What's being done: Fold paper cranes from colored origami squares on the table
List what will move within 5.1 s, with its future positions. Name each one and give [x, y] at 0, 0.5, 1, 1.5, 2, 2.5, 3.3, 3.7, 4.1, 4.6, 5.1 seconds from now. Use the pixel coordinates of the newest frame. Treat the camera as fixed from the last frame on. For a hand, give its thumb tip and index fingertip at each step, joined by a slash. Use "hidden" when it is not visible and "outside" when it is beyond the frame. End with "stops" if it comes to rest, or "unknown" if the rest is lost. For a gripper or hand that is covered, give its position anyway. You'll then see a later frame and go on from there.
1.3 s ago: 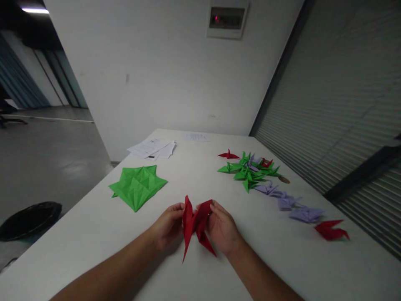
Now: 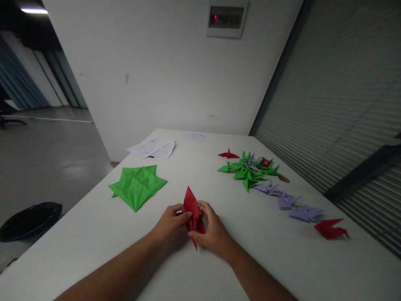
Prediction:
red origami paper crane: [194, 215] [194, 213] [195, 217] [199, 218] [201, 221] [208, 216] [202, 221] [201, 221] [199, 216] [202, 211] [200, 211]
left hand: [195, 213]/[193, 214] [190, 211]/[188, 218] [190, 214]/[190, 224] [195, 223]/[192, 223] [187, 213]/[187, 227] [193, 224]/[195, 227] [189, 213]/[186, 209] [187, 213]/[182, 211] [181, 204]/[178, 203] [181, 235]/[189, 195] [185, 209]/[178, 193]
right hand: [191, 234]/[196, 203] [199, 224]/[199, 202] [198, 225]/[194, 210] [201, 218]/[203, 200] [206, 218]/[206, 196] [215, 210]/[212, 194] [206, 216]/[204, 200] [210, 214]/[205, 200] [218, 208]/[210, 198] [214, 204]/[214, 194] [214, 208]/[213, 194]

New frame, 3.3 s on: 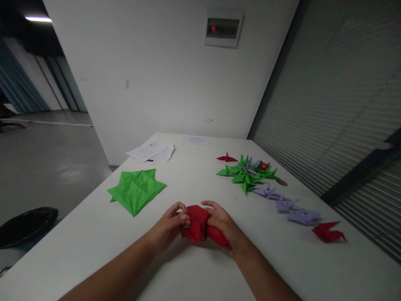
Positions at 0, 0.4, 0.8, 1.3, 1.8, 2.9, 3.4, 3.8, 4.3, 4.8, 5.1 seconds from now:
red origami paper crane: [200, 225] [200, 225] [197, 220] [200, 215] [198, 215] [196, 221] [184, 207] [190, 211] [192, 210] [196, 214] [197, 214]
left hand: [187, 217]/[184, 213] [186, 217]/[181, 215] [180, 208]/[176, 207] [180, 239]/[188, 199] [184, 213]/[177, 197] [183, 214]/[180, 203] [174, 203]/[166, 198] [178, 207]/[173, 201] [175, 205]/[172, 202] unknown
right hand: [205, 220]/[203, 204] [208, 218]/[204, 204] [216, 211]/[208, 201] [212, 208]/[212, 198] [212, 212]/[211, 197] [206, 215]/[205, 199] [218, 208]/[202, 202] [203, 213]/[202, 204] [199, 219]/[197, 206] [206, 211]/[203, 204] [209, 211]/[205, 204]

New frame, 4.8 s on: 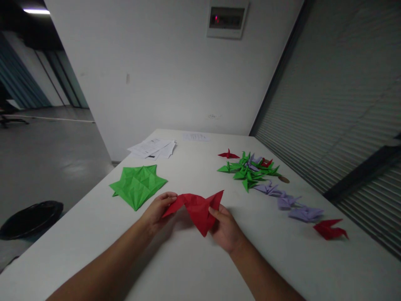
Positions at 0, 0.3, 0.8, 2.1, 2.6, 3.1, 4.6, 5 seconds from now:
red origami paper crane: [197, 209] [198, 209] [198, 208] [198, 206] [195, 216] [197, 221] [197, 212] [198, 212]
right hand: [207, 206]/[204, 200] [211, 207]/[206, 200] [212, 204]/[207, 198] [214, 203]/[209, 197] [208, 218]/[209, 219] [206, 214]/[206, 200] [204, 210]/[215, 197] [205, 211]/[215, 197]

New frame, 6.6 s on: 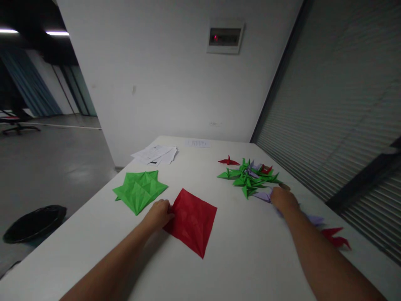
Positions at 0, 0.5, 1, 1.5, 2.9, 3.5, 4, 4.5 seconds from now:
red origami paper crane: [192, 222] [163, 197] [146, 192] stops
lavender origami paper crane: [264, 196] [264, 186] [236, 191] [205, 212] [204, 218] [200, 212] [204, 218] [207, 212]
left hand: [171, 214]/[169, 212] [144, 187]/[143, 184] [172, 193]/[171, 195] [206, 208]/[202, 206] [201, 219]/[201, 213] [200, 215]/[192, 213] [205, 222]/[197, 214] [202, 217]/[197, 216]
right hand: [275, 194]/[273, 195] [273, 184]/[274, 186] [245, 187]/[244, 186] [212, 214]/[208, 209] [213, 210]/[216, 211] [204, 218]/[205, 220] [206, 216]/[204, 220] [212, 213]/[212, 212]

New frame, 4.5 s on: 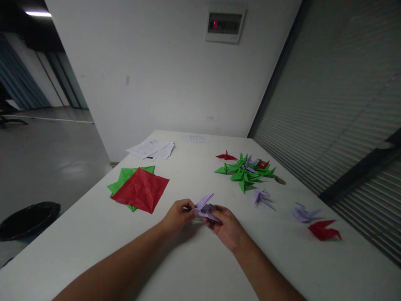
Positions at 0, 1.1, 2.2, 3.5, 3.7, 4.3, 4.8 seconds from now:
lavender origami paper crane: [204, 208] [198, 203] [198, 201] [199, 202] [200, 204] [202, 209] [203, 214]
left hand: [199, 213]/[194, 212] [190, 199]/[187, 205] [185, 194]/[181, 201] [182, 193]/[178, 198] [182, 192]/[177, 198] [182, 201]/[177, 202] [183, 197]/[179, 196]
right hand: [209, 210]/[209, 208] [208, 209]/[210, 214] [215, 204]/[218, 210] [217, 205]/[220, 208] [220, 208]/[223, 209] [230, 209]/[227, 210] [218, 206]/[209, 203]

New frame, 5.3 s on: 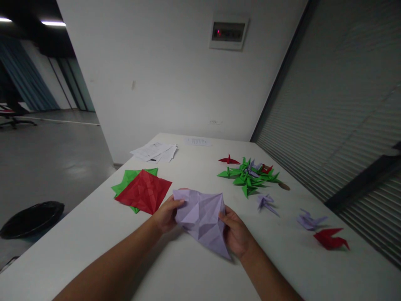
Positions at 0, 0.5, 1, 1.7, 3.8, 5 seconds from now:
lavender origami paper crane: [202, 218] [203, 215] [201, 226] [196, 223] [143, 189] [125, 184]
left hand: [186, 202]/[189, 194] [191, 202]/[185, 195] [192, 210]/[191, 207] [193, 232]/[188, 207] [135, 178]/[138, 175] [178, 215]/[177, 201]
right hand: [217, 214]/[214, 207] [217, 209]/[216, 202] [212, 218]/[216, 210] [195, 232]/[206, 210] [201, 225]/[210, 209] [201, 224]/[209, 207]

